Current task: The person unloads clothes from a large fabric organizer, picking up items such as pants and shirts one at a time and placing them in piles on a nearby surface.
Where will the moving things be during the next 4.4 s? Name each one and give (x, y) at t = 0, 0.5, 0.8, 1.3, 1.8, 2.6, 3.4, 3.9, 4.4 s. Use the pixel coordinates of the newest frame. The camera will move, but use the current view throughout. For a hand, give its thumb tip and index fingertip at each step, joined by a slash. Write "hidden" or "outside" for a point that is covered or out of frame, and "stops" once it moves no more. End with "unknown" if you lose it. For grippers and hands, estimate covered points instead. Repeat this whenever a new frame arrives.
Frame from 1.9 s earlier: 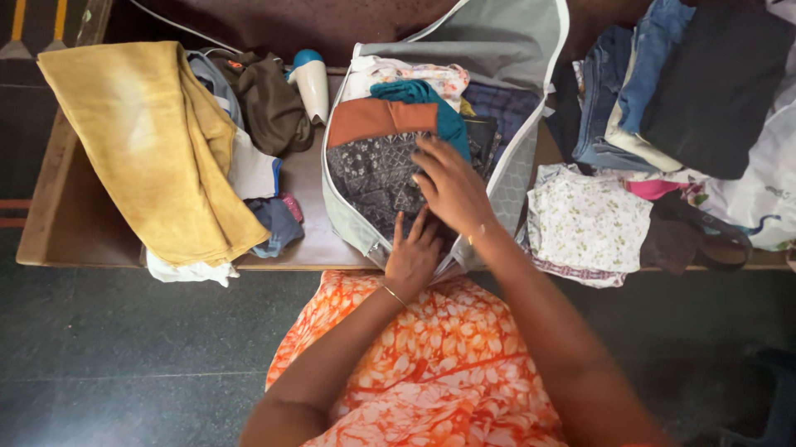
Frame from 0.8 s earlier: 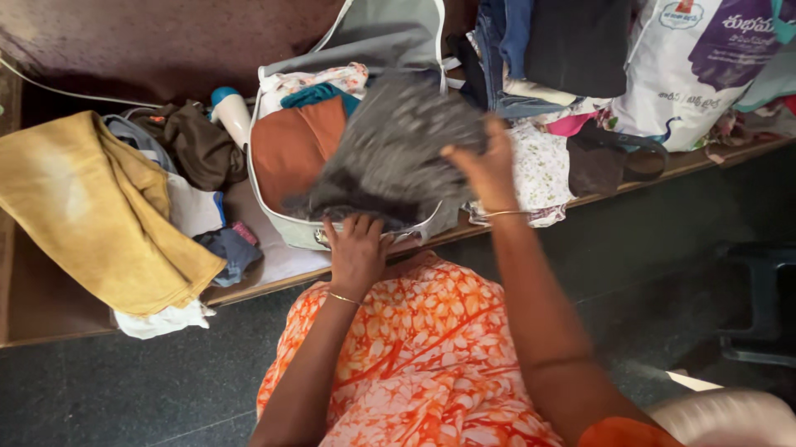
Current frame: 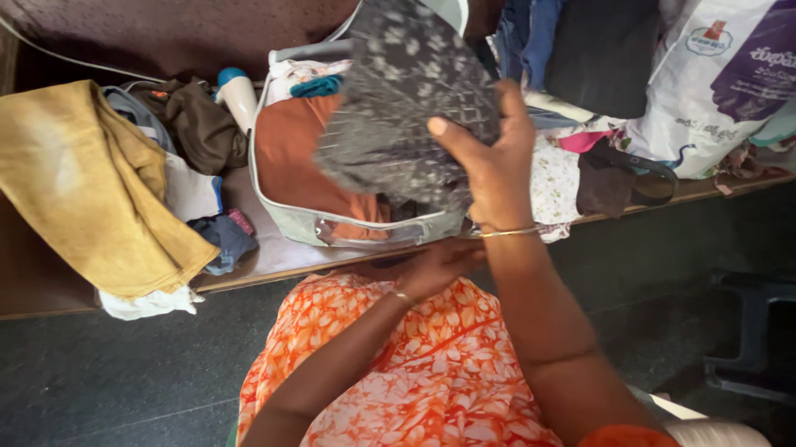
black patterned garment: (410, 112) (461, 111) (412, 165) (456, 180) (453, 162) (524, 177) (542, 172) stops
rust-orange pants: (296, 155) (296, 155) (296, 155) (296, 155) (296, 155) (296, 155) (302, 162) (280, 157) (309, 157)
left hand: (475, 264)/(481, 257) (380, 159)/(400, 143) (352, 169)/(370, 156) (441, 197)/(439, 166) (458, 210)/(451, 156) (379, 199)/(374, 186) (362, 243)/(350, 227) (356, 247)/(351, 219) (353, 248)/(352, 224)
right hand: (432, 123)/(462, 96) (591, 73)/(588, 58) (518, 161)/(538, 140) (477, 194)/(497, 170) (462, 221)/(498, 166) (548, 214)/(570, 189) (357, 166)/(369, 143) (332, 203)/(318, 186) (349, 181)/(370, 163)

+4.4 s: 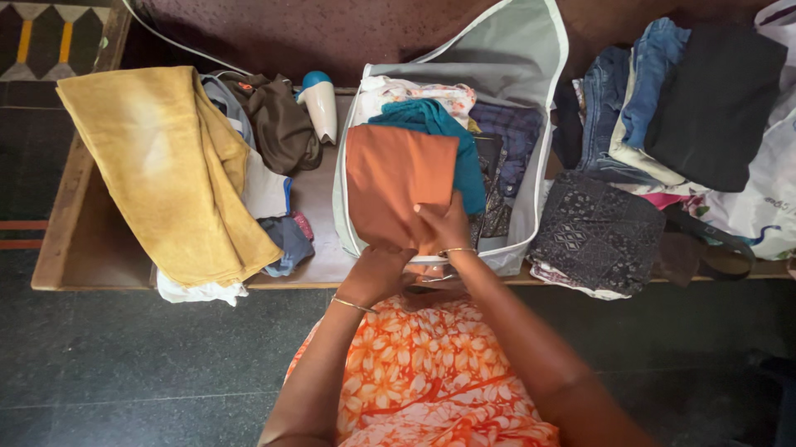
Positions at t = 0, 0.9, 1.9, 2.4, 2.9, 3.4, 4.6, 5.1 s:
rust-orange pants: (398, 184) (440, 229) (539, 296) (649, 265) (785, 62) (760, 50) (731, 120) (731, 120)
cream dotted garment: hidden hidden (361, 187) (361, 187) (361, 187) (361, 187) (394, 186) (496, 205)
left hand: (412, 278)/(413, 252) (427, 214)/(443, 200) (411, 244)/(447, 231) (558, 258)/(540, 218) (725, 136)/(692, 120) (680, 130)/(641, 110) (388, 231)/(366, 210) (425, 234)/(424, 210)
right hand: (417, 207)/(439, 192) (420, 273)/(428, 235) (581, 301)/(581, 263) (676, 266)/(679, 228) outside (697, 71)/(742, 38) (404, 223)/(410, 205) (509, 230)/(529, 191)

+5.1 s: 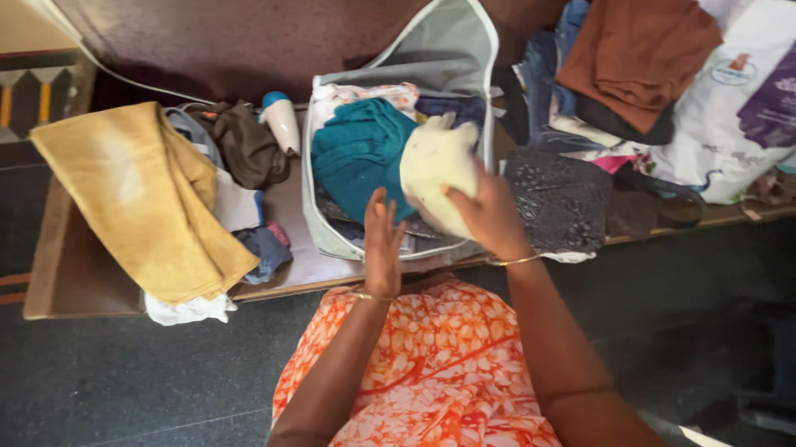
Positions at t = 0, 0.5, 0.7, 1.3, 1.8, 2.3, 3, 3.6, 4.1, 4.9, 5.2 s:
cream dotted garment: (439, 174) (425, 234) (473, 245) (461, 193) (514, 216) (566, 180) (562, 200) (562, 200) (562, 200) hidden hidden
teal garment: (358, 155) (358, 155) (358, 155) (358, 155) (358, 155) (358, 155) (358, 155) (378, 145) (390, 161) (571, 193) (576, 190)
left hand: (378, 211)/(378, 192) (413, 213)/(443, 196) (419, 230)/(454, 225) (480, 236)/(470, 205) (544, 280)/(552, 242) (556, 319)/(570, 278) (414, 193)/(399, 184) (404, 202)/(390, 191) (393, 198)/(375, 190) (546, 236)/(515, 195) (563, 257)/(570, 220)
right hand: (445, 188)/(456, 151) (452, 288)/(431, 249) (503, 236)/(494, 202) (477, 245)/(468, 222) (544, 228)/(535, 230) (588, 193)/(584, 174) (532, 188)/(540, 173) (404, 170)/(415, 135) (407, 181)/(409, 150) (597, 199)/(620, 190) (557, 197)/(562, 176)

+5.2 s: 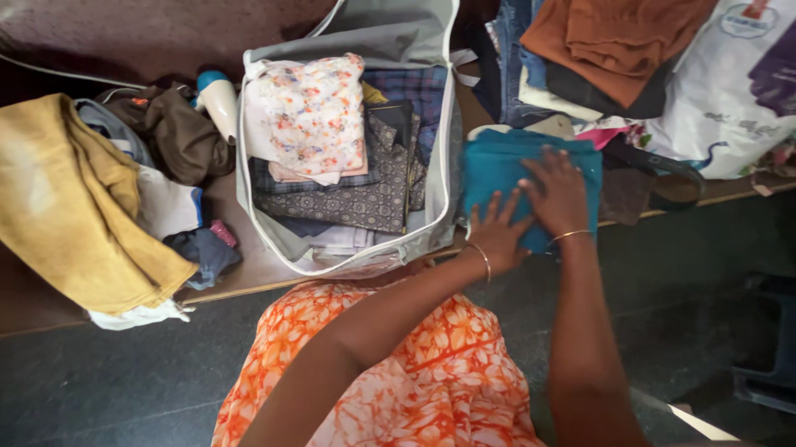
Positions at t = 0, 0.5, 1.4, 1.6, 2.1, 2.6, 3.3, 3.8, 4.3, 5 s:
teal garment: (531, 189) (530, 192) (497, 181) stops
white and orange floral garment: (306, 114) (306, 114) (296, 117) (294, 113) (239, 113) (397, 55) outside (531, 82) (479, 149) (461, 105)
pale pinkish-white garment: hidden hidden hidden hidden (276, 104) (276, 104) (276, 104) (276, 104) (276, 104) (289, 114)
left hand: (528, 253)/(535, 212) (526, 259)/(537, 227) (346, 185)/(325, 167) (341, 192)/(324, 173) (359, 214)/(351, 199) (358, 205)/(344, 176) (345, 201)/(339, 183) (340, 200)/(340, 191) (351, 193)/(353, 182) (355, 214)/(361, 197)
right hand: (520, 188)/(525, 164) (537, 180)/(561, 152) (351, 141)/(360, 121) (334, 127)/(348, 105) (292, 162)/(280, 141) (434, 77)/(446, 43) (617, 22)/outside (577, 119)/(599, 67) (471, 152)/(482, 120) (313, 127)/(330, 102)

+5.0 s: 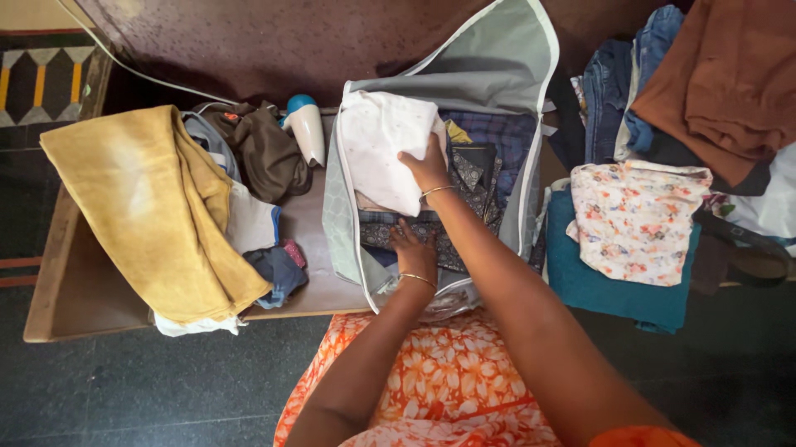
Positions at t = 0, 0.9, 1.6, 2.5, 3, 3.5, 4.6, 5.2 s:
pale pinkish-white garment: (386, 147) (660, 262) (613, 272) (552, 242) stops
peach leaf-print garment: (447, 177) (447, 177) (447, 177) (384, 159) (383, 162) (380, 158) (551, 264) (651, 284)
left hand: (426, 247)/(431, 228) (410, 240)/(421, 221) (417, 238)/(420, 223) (419, 247)/(423, 224) (418, 256)/(415, 237) (417, 251)/(416, 228) (400, 243)/(411, 225) (404, 240)/(412, 225)
right hand: (398, 156)/(417, 132) (676, 242)/(688, 216) (580, 250)/(612, 227) (412, 179)/(442, 157) (408, 187)/(435, 153) (404, 178)/(414, 164) (539, 229)/(554, 192) (580, 259)/(620, 228)

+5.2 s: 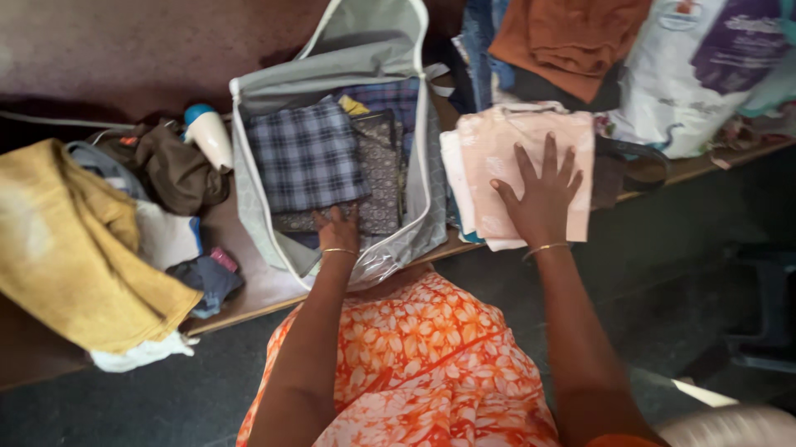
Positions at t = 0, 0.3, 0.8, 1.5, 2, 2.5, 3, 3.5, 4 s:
peach leaf-print garment: (529, 174) (535, 165) (510, 226) stops
blue-grey plaid garment: (307, 155) (307, 155) (307, 155) (285, 152) (516, 116) (528, 151) (531, 148) (537, 152) (537, 152)
dark grey medallion-print garment: (373, 186) (373, 186) (373, 186) (373, 186) (373, 186) (373, 186) (373, 186) (373, 186) (310, 167)
left hand: (349, 221)/(354, 205) (350, 227)/(359, 208) (358, 227)/(362, 207) (361, 234)/(361, 233) (354, 222)/(361, 200) (357, 226)/(362, 206) (361, 226)/(363, 206) (360, 225)/(358, 219) (295, 188)/(258, 180)
right hand: (497, 187)/(522, 149) (494, 169)/(523, 132) (402, 161)/(406, 146) (330, 170)/(330, 147) (566, 149)/(572, 115) (511, 166)/(549, 126) (496, 165)/(524, 129) (373, 233)/(365, 213) (371, 242)/(356, 210)

